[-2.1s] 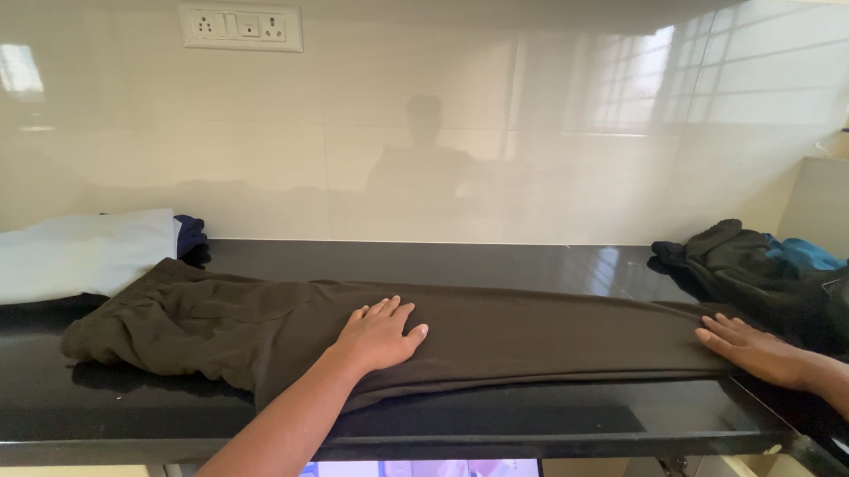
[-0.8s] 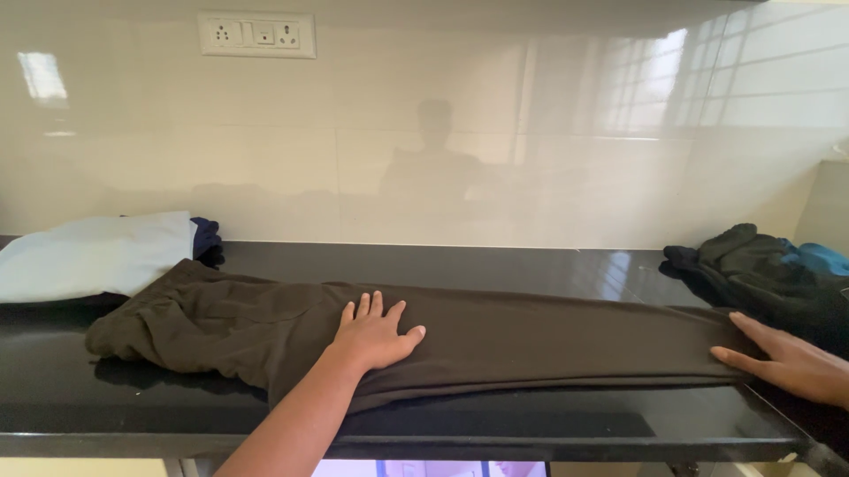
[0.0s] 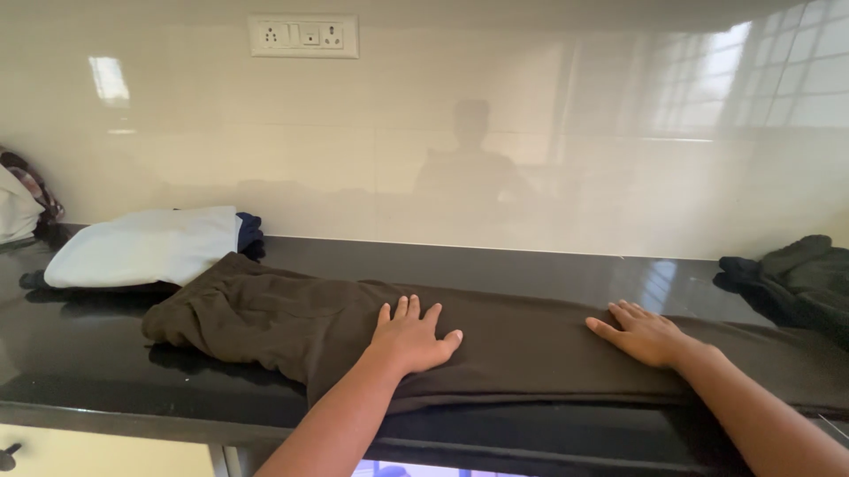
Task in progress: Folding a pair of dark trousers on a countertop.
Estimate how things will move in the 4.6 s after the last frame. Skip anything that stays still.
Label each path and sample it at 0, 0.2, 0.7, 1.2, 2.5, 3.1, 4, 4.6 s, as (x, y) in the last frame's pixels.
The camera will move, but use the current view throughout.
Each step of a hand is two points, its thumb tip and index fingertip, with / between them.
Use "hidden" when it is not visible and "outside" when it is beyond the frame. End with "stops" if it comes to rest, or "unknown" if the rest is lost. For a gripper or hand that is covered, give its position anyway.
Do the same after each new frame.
dark brown trousers: (478, 346) (478, 346) (478, 346) (478, 346) (431, 337) (434, 333) (430, 346) (430, 345)
left hand: (458, 335)/(434, 301) (457, 333)/(434, 301) (449, 333)/(428, 300) (424, 319)/(414, 299) (244, 264)/(233, 272) (231, 291)/(188, 286) (240, 271)/(218, 288) (237, 278)/(202, 282)
right hand: (595, 325)/(615, 303) (607, 338)/(595, 317) (594, 323)/(606, 311) (594, 332)/(604, 309) (343, 312)/(362, 286) stops

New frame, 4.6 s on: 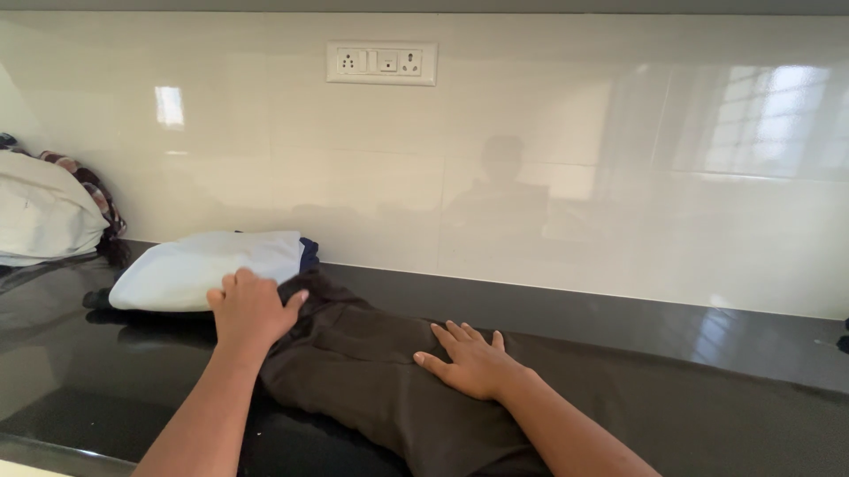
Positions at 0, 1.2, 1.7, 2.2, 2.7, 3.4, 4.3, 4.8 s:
dark brown trousers: (515, 397) (515, 401) (525, 402) (525, 403) (525, 404) (537, 403) stops
left hand: (303, 305)/(266, 308) (298, 310)/(280, 312) (314, 290)/(292, 297) (312, 293)/(281, 292) (324, 292)/(293, 285) (458, 337)/(458, 317) (451, 316)/(431, 334) outside/(430, 450)
right hand: (419, 358)/(438, 326) (422, 359)/(441, 326) (424, 360)/(444, 326) (424, 356)/(444, 322) (429, 353)/(447, 320) (417, 385)/(447, 325) (425, 372)/(453, 325) (436, 375)/(455, 334)

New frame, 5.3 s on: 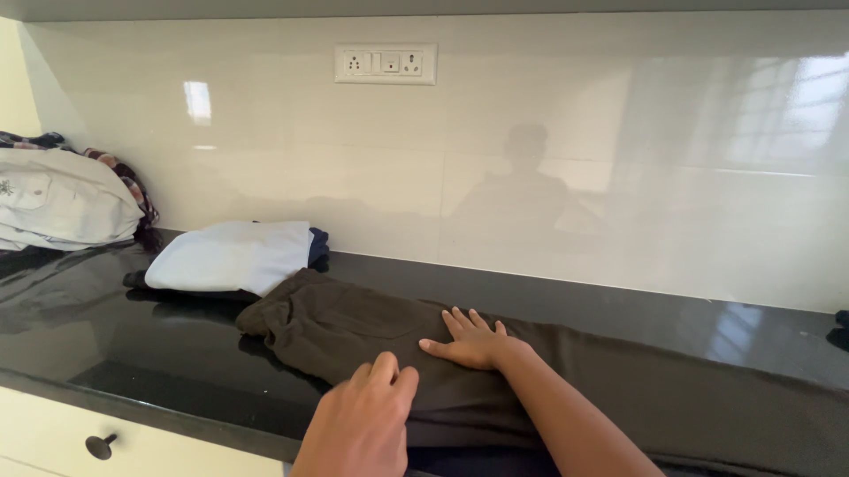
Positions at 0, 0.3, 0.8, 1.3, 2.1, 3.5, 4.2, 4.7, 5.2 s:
left hand: (389, 424)/(398, 393) (385, 443)/(399, 420) (389, 422)/(401, 398) (386, 444)/(413, 422) (404, 450)/(386, 441) (422, 434)/(433, 408) (469, 312)/(461, 306) (457, 327)/(458, 308) (457, 324)/(458, 305)
right hand: (423, 348)/(447, 313) (423, 342)/(448, 310) (421, 345)/(449, 309) (422, 340)/(450, 310) (424, 337)/(449, 309) (451, 308)/(466, 301) (766, 417)/(743, 382) outside outside

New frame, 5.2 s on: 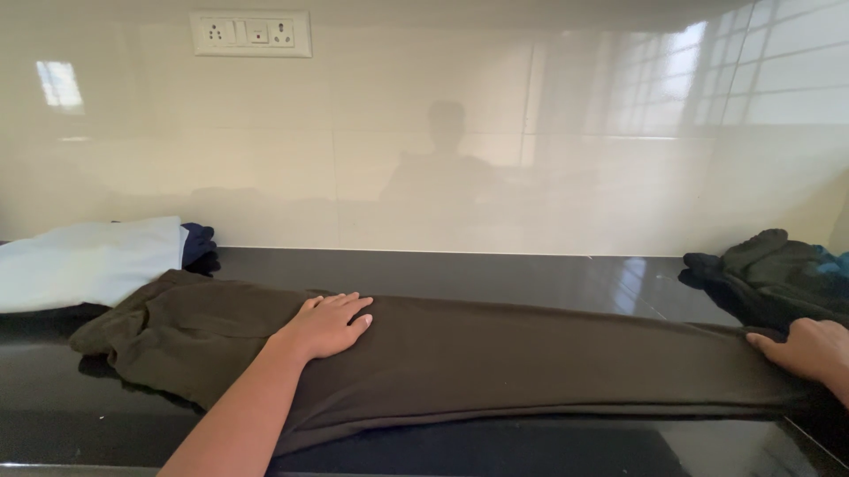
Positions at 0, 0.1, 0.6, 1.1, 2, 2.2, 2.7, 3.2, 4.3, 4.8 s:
dark brown trousers: (443, 358) (442, 358) (442, 357) (444, 359) (445, 361) (446, 360) (442, 359) (446, 363) (431, 371) (425, 371)
left hand: (366, 319)/(367, 298) (366, 319)/(366, 299) (366, 317)/(367, 298) (366, 319)/(367, 299) (367, 321)/(367, 301) (368, 320)/(368, 301) (366, 320)/(367, 299) (367, 322)/(367, 300) (123, 343)/(122, 343) (93, 340)/(84, 319)
right hand: (751, 337)/(801, 354) (753, 338)/(802, 356) (763, 334)/(783, 323) (761, 332)/(790, 328) (756, 334)/(799, 352) (758, 329)/(798, 351) (780, 341)/(803, 353) (691, 356)/(670, 334) (704, 369)/(701, 326) (715, 383)/(701, 333)

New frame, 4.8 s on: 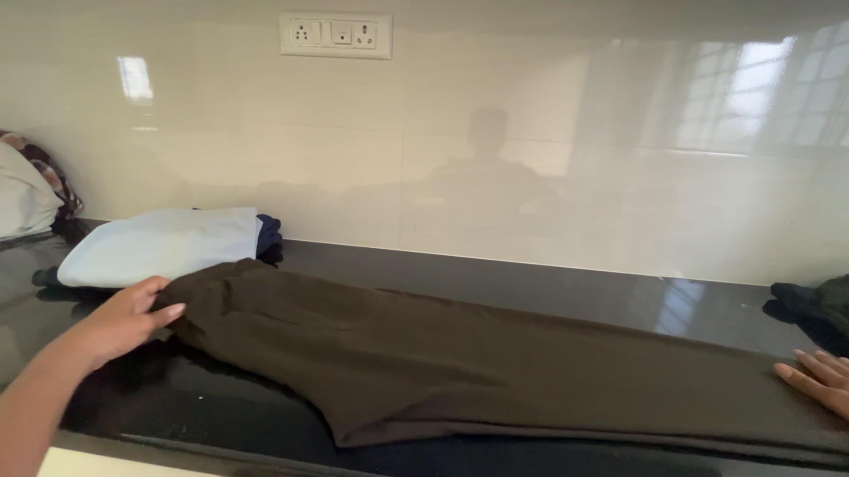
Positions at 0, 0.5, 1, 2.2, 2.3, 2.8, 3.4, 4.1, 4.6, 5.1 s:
dark brown trousers: (484, 368) (485, 365) (463, 351) (463, 351) (463, 351) (463, 351) (463, 351) (463, 351) (463, 351) (474, 360)
left hand: (184, 309)/(175, 290) (184, 306)/(164, 288) (213, 303)/(224, 269) (332, 342)/(331, 307) (325, 343)/(323, 305) (219, 325)/(226, 297) (212, 317)/(216, 290) (436, 328)/(447, 299) (644, 399)/(655, 381) (772, 439)/(757, 421)
right hand: (788, 416)/(774, 360) (785, 414)/(776, 352) (759, 357)/(786, 356) (357, 356)/(373, 318) (325, 362)/(343, 334) (288, 398)/(319, 332) (281, 394)/(292, 344) (609, 333)/(627, 327) (839, 401)/outside outside

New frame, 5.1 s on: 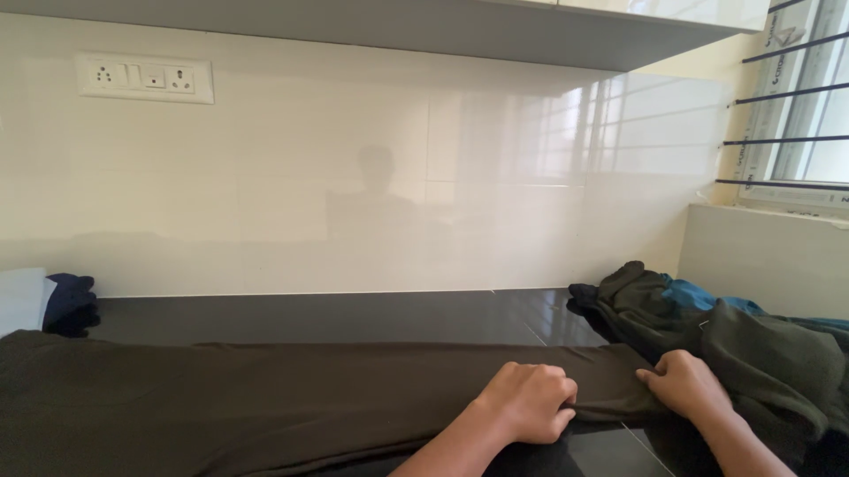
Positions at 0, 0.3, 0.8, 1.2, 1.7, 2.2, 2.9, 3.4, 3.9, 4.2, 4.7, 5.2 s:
dark brown trousers: (332, 401) (329, 404) (324, 399) (322, 404) (323, 403) (324, 403) (310, 410) (306, 413) (310, 412) (306, 411) (305, 409) (299, 410)
left hand: (571, 420)/(563, 407) (570, 407)/(567, 406) (558, 403)/(566, 403) (551, 383)/(547, 363) (531, 345)/(545, 376) (541, 357)/(541, 378) (526, 346)/(518, 359) (505, 326)/(505, 338) (507, 366)/(508, 373) (519, 365)/(512, 353) (499, 355)/(500, 344) (450, 339)/(449, 326)
right hand: (638, 375)/(661, 379) (635, 377)/(663, 382) (643, 378)/(649, 377) (606, 357)/(607, 340) (558, 388)/(539, 363) (525, 389)/(529, 387) (502, 444)/(495, 436) (501, 411)/(508, 399) (515, 411)/(533, 394) (551, 419)/(569, 412) (535, 408)/(536, 399) (520, 413)/(531, 412)

